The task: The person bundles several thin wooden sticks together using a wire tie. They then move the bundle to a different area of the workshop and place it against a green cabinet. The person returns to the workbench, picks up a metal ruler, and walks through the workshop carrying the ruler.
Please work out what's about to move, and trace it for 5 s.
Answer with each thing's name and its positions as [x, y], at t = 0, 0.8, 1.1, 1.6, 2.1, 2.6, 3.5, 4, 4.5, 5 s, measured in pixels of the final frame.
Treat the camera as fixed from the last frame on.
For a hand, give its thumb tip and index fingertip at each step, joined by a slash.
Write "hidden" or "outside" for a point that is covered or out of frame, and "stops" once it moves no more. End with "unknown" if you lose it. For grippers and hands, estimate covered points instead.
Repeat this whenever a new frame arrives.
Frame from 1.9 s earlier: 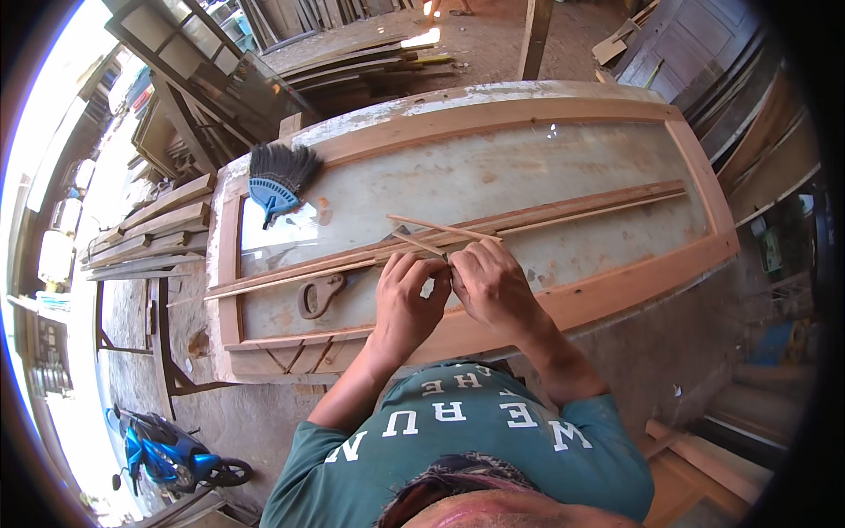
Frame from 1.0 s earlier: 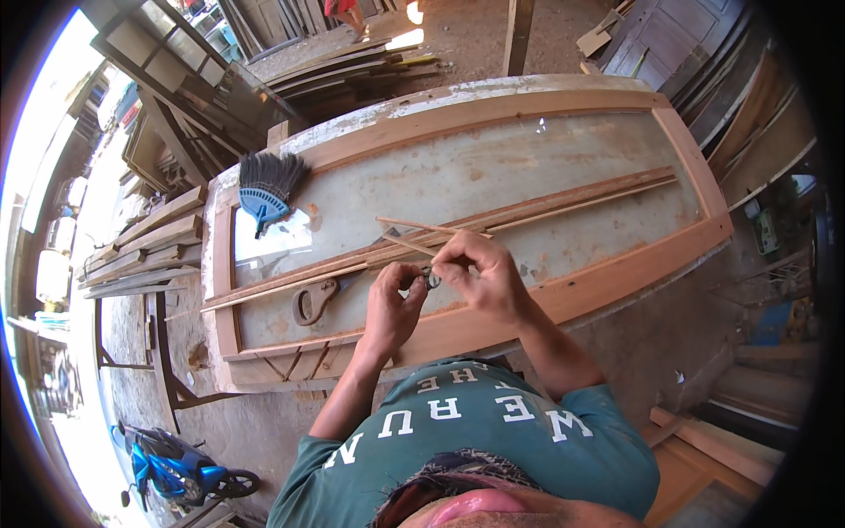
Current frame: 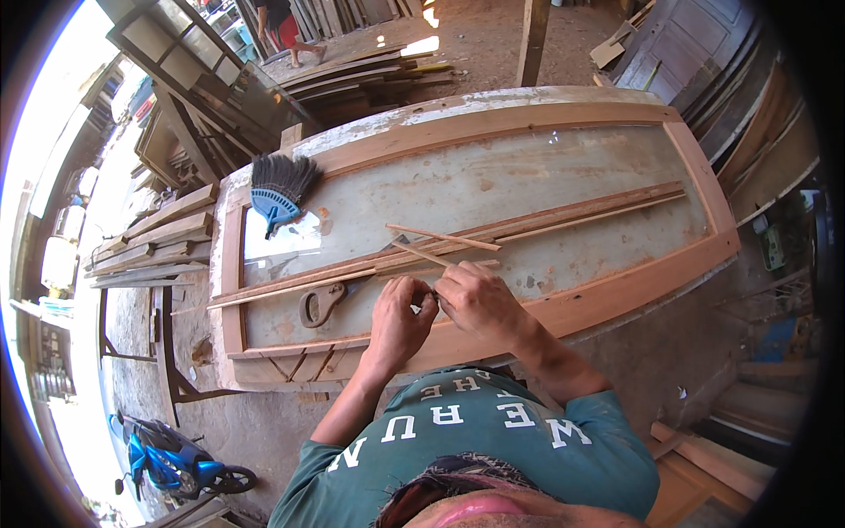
dark wire tie: [434, 296] [428, 293] [430, 292] [427, 291] [432, 289] [436, 289] [426, 283] [441, 286] [434, 271] [427, 269]
left hand: [429, 297]/[423, 295] [419, 289]/[418, 293] [421, 291]/[419, 294] [419, 289]/[419, 292] [424, 285]/[424, 283] [428, 285]/[409, 269] [420, 280]/[409, 258] [405, 265]/[416, 269] [425, 280]/[420, 270] [429, 278]/[429, 272]
right hand: [445, 297]/[448, 296] [437, 296]/[432, 285] [439, 293]/[440, 284] [438, 294]/[436, 287] [442, 280]/[440, 278] [447, 271]/[442, 266] [448, 267]/[442, 246] [448, 266]/[443, 242] [450, 269]/[449, 257] [449, 278]/[448, 263]

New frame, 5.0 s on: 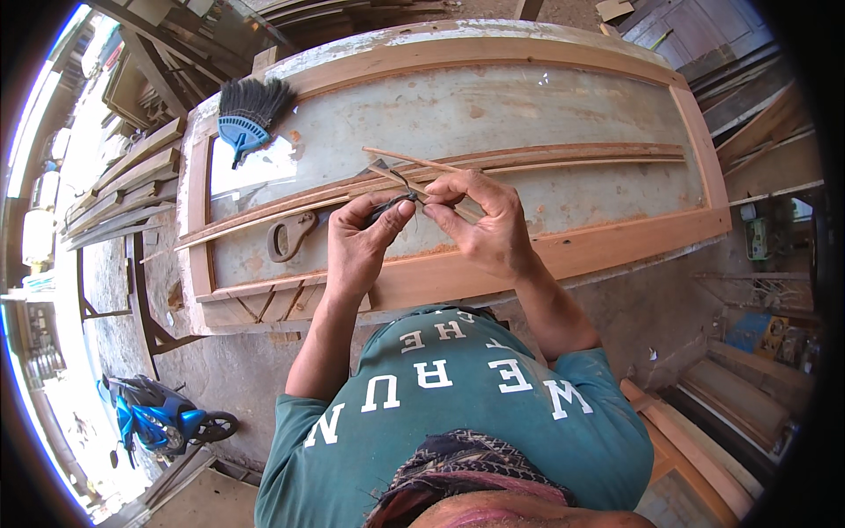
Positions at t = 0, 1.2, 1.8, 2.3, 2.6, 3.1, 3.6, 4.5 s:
dark wire tie: [407, 197] [404, 197] [406, 211] [400, 196] [403, 195] [402, 196] [427, 243] [438, 237]
left hand: [409, 207]/[409, 201] [402, 207]/[400, 196] [405, 215]/[396, 201] [404, 212]/[373, 181] [405, 212]/[372, 186] [405, 210]/[380, 192] [419, 251]/[404, 232] [428, 249]/[422, 242]
right hand: [432, 209]/[432, 191] [427, 204]/[429, 196] [420, 207]/[422, 201] [419, 207]/[421, 197] [423, 204]/[425, 195] [419, 211]/[426, 204] [442, 250]/[440, 243] [457, 218]/[453, 213]

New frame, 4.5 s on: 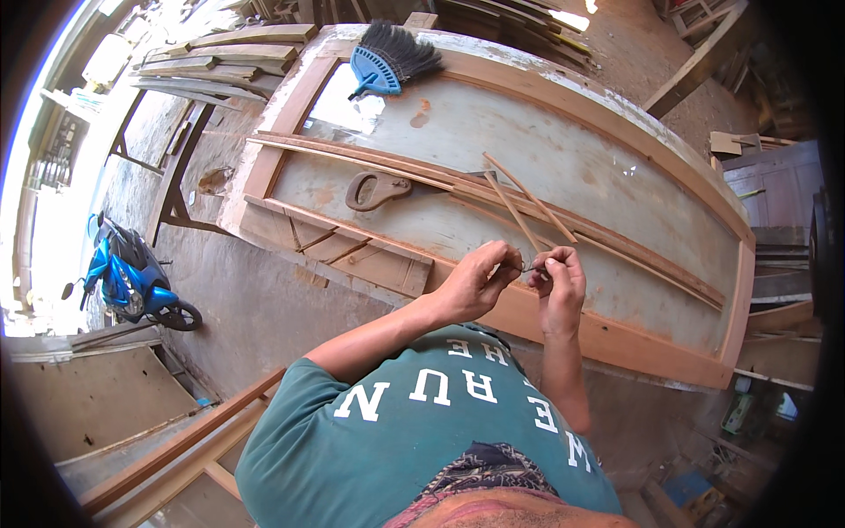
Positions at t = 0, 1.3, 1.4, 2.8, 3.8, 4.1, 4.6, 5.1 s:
dark wire tie: [527, 269] [506, 266] [506, 262] [488, 239] [505, 260] [501, 255] [539, 275] [553, 266]
left hand: [515, 274]/[514, 266] [493, 270]/[490, 267] [492, 267]/[489, 265] [455, 215]/[454, 212] [474, 255]/[481, 251] [454, 230]/[461, 223] [441, 256]/[449, 251] [464, 236]/[470, 217]
right hand: [548, 262]/[548, 256] [526, 262]/[529, 255] [529, 261]/[532, 254] [538, 243]/[542, 230] [536, 254]/[532, 265] [552, 277]/[551, 291] [636, 280]/[628, 292] [542, 254]/[557, 251]

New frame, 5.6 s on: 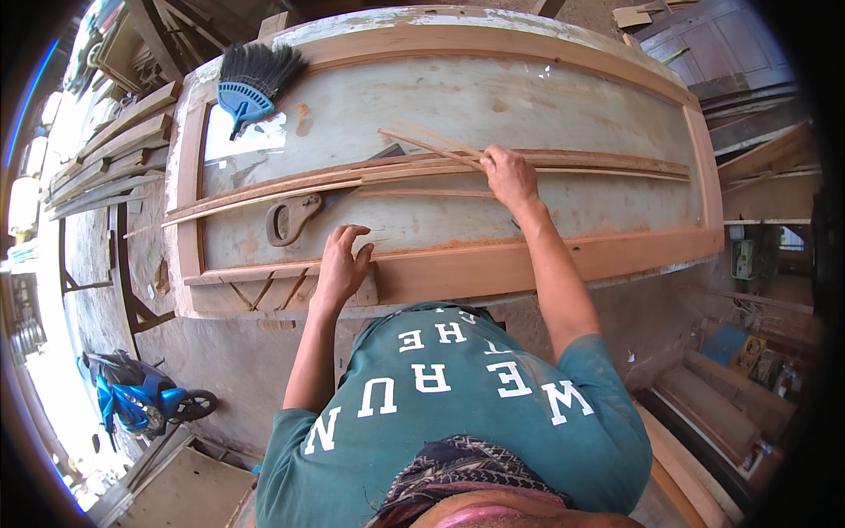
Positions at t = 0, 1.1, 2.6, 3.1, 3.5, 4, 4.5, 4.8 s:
bundle of long thin wooden sticks: [429, 165] [429, 165] [429, 165] [429, 165] [429, 165] [341, 182] [385, 177] [414, 170]
short thin wooden stick: [438, 136] [483, 96] stops
short thin wooden stick: [433, 149] [431, 135] [421, 122] [308, 162] [271, 179] [298, 164] [380, 171] [413, 176]
left hand: [369, 246]/[366, 231] [383, 193]/[381, 171] [283, 289]/[274, 278] [197, 271]/[190, 265] [160, 232]/[167, 228] [170, 215]/[171, 215] [155, 209]/[150, 206] [270, 166]/[267, 146]
right hand: [482, 161]/[489, 156] [485, 147]/[485, 143] [478, 139]/[476, 134] [374, 163]/[371, 157] [333, 183]/[331, 177] [363, 190]/[361, 181] [452, 191]/[450, 183] [480, 170]/[478, 164]

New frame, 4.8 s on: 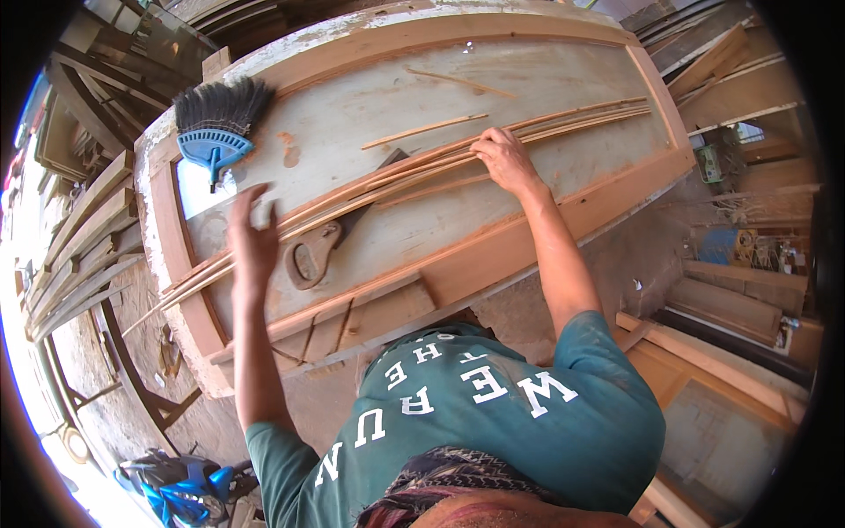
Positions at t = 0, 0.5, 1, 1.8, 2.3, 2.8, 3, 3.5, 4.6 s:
dark wire tie: [510, 162] [510, 162] [510, 162] [510, 162] [510, 162] [510, 162] [510, 162] [510, 162] [530, 170]
bundle of long thin wooden sticks: [416, 172] [444, 164] [440, 166] [449, 161] [445, 161] [446, 166] [447, 166] [444, 170] [457, 171]
short thin wooden stick: [436, 190] [455, 174] [466, 165] hidden hidden hidden hidden hidden hidden
left hand: [271, 209]/[263, 187] [430, 194]/[422, 152] [432, 186]/[428, 147] [435, 184]/[420, 140] [428, 184]/[431, 148] [432, 184]/[429, 165] [434, 185]/[430, 163] [432, 184]/[429, 165] [438, 189]/[429, 182]
right hand: [480, 154]/[477, 149] [464, 182]/[469, 176] [446, 137]/[442, 135] [499, 134]/[492, 134] [467, 164]/[460, 139] [469, 167]/[464, 151] [471, 164]/[469, 155] [458, 177]/[453, 149] [540, 167]/[531, 172]

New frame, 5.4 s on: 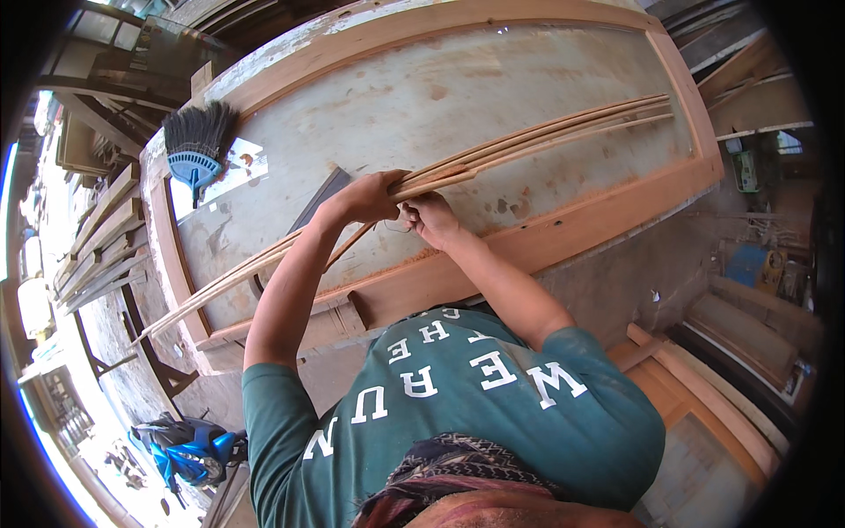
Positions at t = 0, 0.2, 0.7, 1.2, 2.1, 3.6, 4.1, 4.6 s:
dark wire tie: [403, 219] [393, 233] [398, 220] [412, 223] [401, 194] [393, 185] [382, 189] [395, 183]
left hand: [393, 210]/[411, 179] [393, 209]/[410, 179] [398, 218]/[394, 202] [400, 213]/[399, 204] [403, 209]/[410, 185] [392, 204]/[388, 179] [380, 202]/[379, 178] [390, 193]/[381, 176]
right hand: [404, 194]/[405, 197] [406, 199]/[406, 200] [408, 199]/[406, 202] [421, 186]/[420, 189] [413, 195]/[410, 202] [392, 175]/[392, 178] [413, 179]/[421, 178] [407, 202]/[404, 212]

